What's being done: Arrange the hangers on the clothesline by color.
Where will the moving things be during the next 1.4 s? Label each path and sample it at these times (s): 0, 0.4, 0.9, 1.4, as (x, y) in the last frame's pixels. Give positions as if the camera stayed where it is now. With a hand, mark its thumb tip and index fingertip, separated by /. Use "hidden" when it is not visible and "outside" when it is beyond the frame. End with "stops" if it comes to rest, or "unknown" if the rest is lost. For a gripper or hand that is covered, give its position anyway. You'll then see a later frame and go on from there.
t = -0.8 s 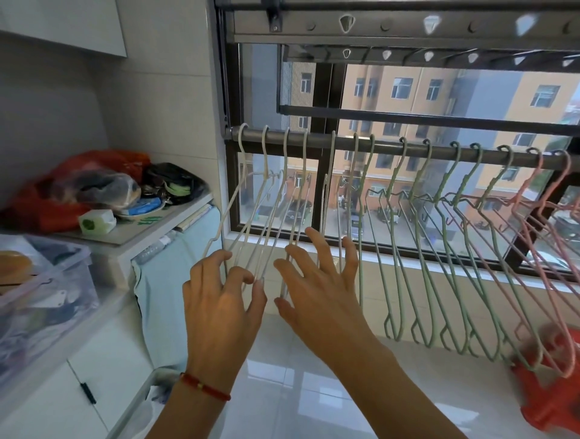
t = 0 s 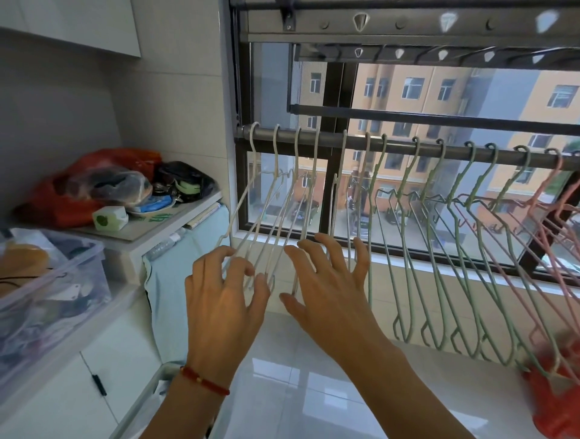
white plastic hanger: (242, 213) (240, 213) (241, 219) (254, 221)
left hand: (257, 276)/(248, 274) (220, 267)/(215, 247) (224, 270)/(216, 244) (247, 297)/(235, 259)
right hand: (283, 298)/(293, 253) (279, 295)/(292, 252) (287, 294)/(297, 253) (343, 292)/(336, 260)

